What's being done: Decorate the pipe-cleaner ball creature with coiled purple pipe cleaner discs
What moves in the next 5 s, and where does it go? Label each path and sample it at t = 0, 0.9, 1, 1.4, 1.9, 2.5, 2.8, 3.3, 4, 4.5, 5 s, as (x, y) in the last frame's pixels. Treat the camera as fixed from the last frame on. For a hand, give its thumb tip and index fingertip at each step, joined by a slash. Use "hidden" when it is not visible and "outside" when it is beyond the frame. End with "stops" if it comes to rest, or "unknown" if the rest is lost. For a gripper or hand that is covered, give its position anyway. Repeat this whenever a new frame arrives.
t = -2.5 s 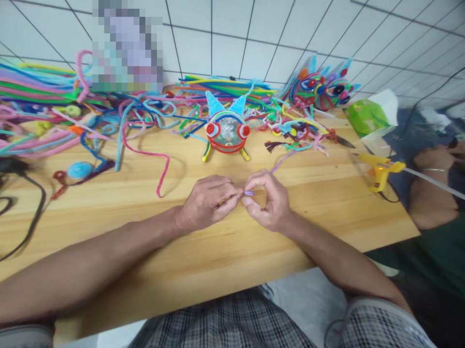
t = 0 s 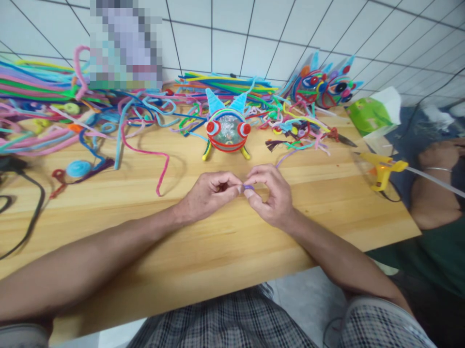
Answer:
left hand: (245, 190)/(240, 195) (242, 189)/(241, 195) (242, 189)/(241, 195) (240, 189)/(241, 195) (239, 189)/(241, 195) stops
right hand: (247, 190)/(245, 187) (248, 187)/(246, 186) (248, 187)/(247, 186) (247, 186)/(248, 188) (248, 185)/(248, 187) (247, 183)/(248, 187) (250, 181)/(246, 185) (250, 179)/(246, 185) (245, 182)/(245, 186) stops

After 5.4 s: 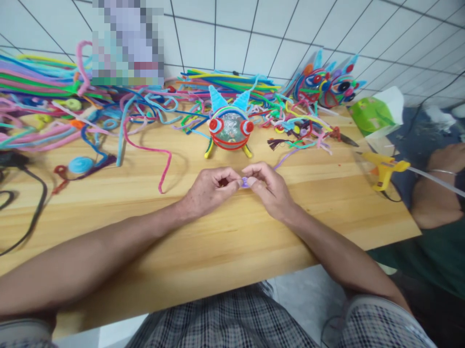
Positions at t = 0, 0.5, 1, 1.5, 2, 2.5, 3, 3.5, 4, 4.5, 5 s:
coiled purple pipe cleaner disc: (245, 183) (245, 183) (245, 182) (244, 181) (245, 181) (243, 180) (242, 176) (238, 161) (225, 162) (228, 164) (229, 163)
left hand: (239, 183)/(239, 189) (239, 183)/(238, 189) (240, 182)/(239, 188) (239, 182)/(238, 188) (240, 183)/(239, 188) (241, 180)/(238, 186) (246, 182)/(237, 186) (242, 166)/(229, 170) (231, 163)/(219, 169) (232, 166)/(222, 170) (223, 165)/(222, 166)
right hand: (248, 178)/(244, 177) (245, 180)/(243, 179) (246, 179)/(244, 178) (243, 181)/(240, 178) (244, 182)/(240, 179) (241, 181)/(242, 176) (241, 177)/(243, 170) (235, 162)/(236, 155) (226, 162)/(227, 161) (228, 163)/(230, 165) (229, 162)/(233, 166)

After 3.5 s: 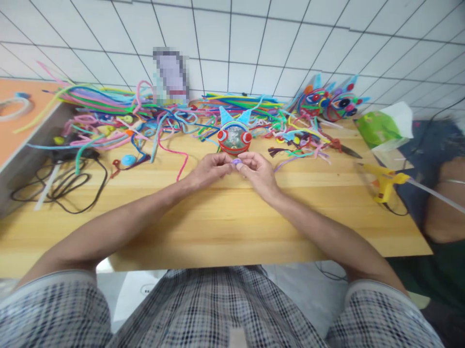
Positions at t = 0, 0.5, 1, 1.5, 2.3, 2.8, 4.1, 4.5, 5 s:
coiled purple pipe cleaner disc: (237, 163) (227, 164) (230, 166) (231, 165) (234, 165) (227, 176) hidden hidden hidden
left hand: (238, 167)/(230, 170) (231, 165)/(222, 170) (231, 167)/(225, 171) (225, 166)/(225, 167) (227, 160)/(224, 167) (231, 166)/(223, 174) (233, 168)/(226, 176) stops
right hand: (234, 164)/(237, 159) (227, 164)/(230, 164) (229, 164)/(231, 167) (230, 164)/(234, 168) (233, 162)/(237, 166) (231, 165)/(235, 161) (228, 171)/(229, 171) stops

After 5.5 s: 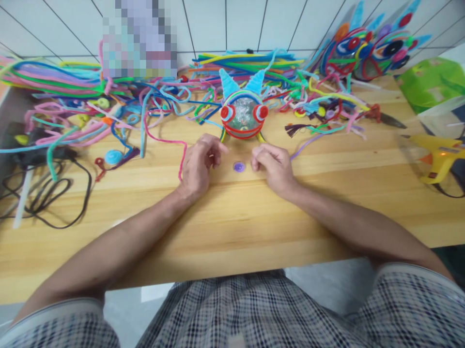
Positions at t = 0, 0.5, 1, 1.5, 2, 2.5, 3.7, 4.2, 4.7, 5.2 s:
coiled purple pipe cleaner disc: (239, 167) (237, 166) (244, 158) (242, 153) (242, 154) (243, 152) (240, 146) (223, 142) (218, 146) (228, 141)
yellow hot glue gun: (443, 156) (443, 156) (443, 156) (443, 156) (443, 156) (443, 156) (443, 156) (448, 149) (452, 143) (351, 100)
left hand: (213, 132)/(223, 151) (230, 141)/(227, 148) (244, 162)/(244, 154) (245, 154)/(236, 156) (248, 158)/(238, 158) (247, 159)/(240, 160) (242, 146)/(234, 150) (225, 145)/(220, 148) (226, 150)/(220, 148) (237, 144)/(227, 147)
right hand: (253, 150)/(255, 165) (241, 164)/(241, 167) (243, 153)/(247, 153) (243, 154)/(246, 155) (242, 154)/(245, 155) (242, 152)/(247, 156) (293, 156)/(294, 157) unknown

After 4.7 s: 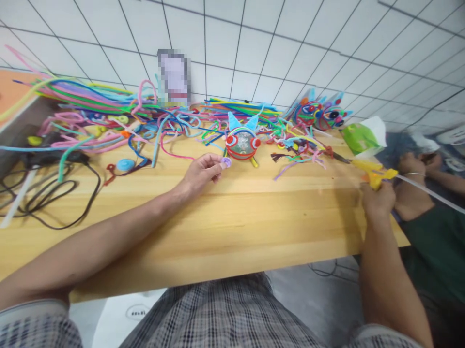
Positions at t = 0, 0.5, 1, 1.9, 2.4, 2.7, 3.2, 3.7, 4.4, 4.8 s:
coiled purple pipe cleaner disc: (226, 162) (234, 160) (232, 163) (232, 164) (232, 164) (232, 163) (231, 161) (220, 148) (212, 136) (214, 134)
yellow hot glue gun: (375, 175) (313, 142) (275, 158) (274, 161) (274, 161) (274, 162) (272, 162) (358, 147) (375, 176) (376, 176)
left hand: (232, 166)/(224, 164) (241, 162)/(231, 164) (236, 163)/(230, 168) (237, 165)/(229, 168) (236, 165)/(229, 168) (236, 165)/(229, 167) (235, 163)/(228, 165) (223, 150)/(217, 151) (219, 137)/(207, 140) (217, 134)/(211, 138)
right hand: (358, 176)/(371, 181) (290, 154)/(302, 152) (262, 164)/(272, 168) (264, 168)/(271, 171) (264, 168)/(270, 171) (265, 169)/(270, 171) (262, 169)/(270, 172) (345, 157)/(349, 158) (366, 183)/(382, 183) (357, 181)/(370, 189)

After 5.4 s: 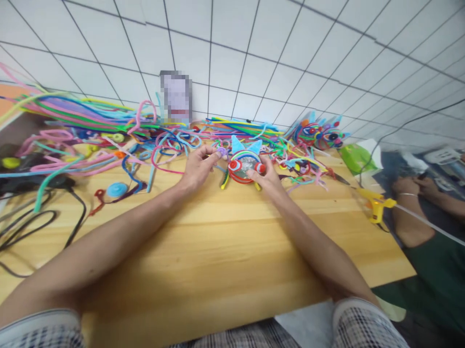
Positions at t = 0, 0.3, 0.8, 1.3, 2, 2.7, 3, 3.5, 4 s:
coiled purple pipe cleaner disc: (222, 152) (224, 157) (227, 161) stops
left hand: (225, 152)/(219, 157) (228, 156)/(221, 161) (228, 161)/(223, 164) (226, 163)/(224, 166) (228, 162)/(226, 166) stops
right hand: (244, 170)/(252, 156) (245, 172)/(250, 157) (246, 177)/(253, 159) stops

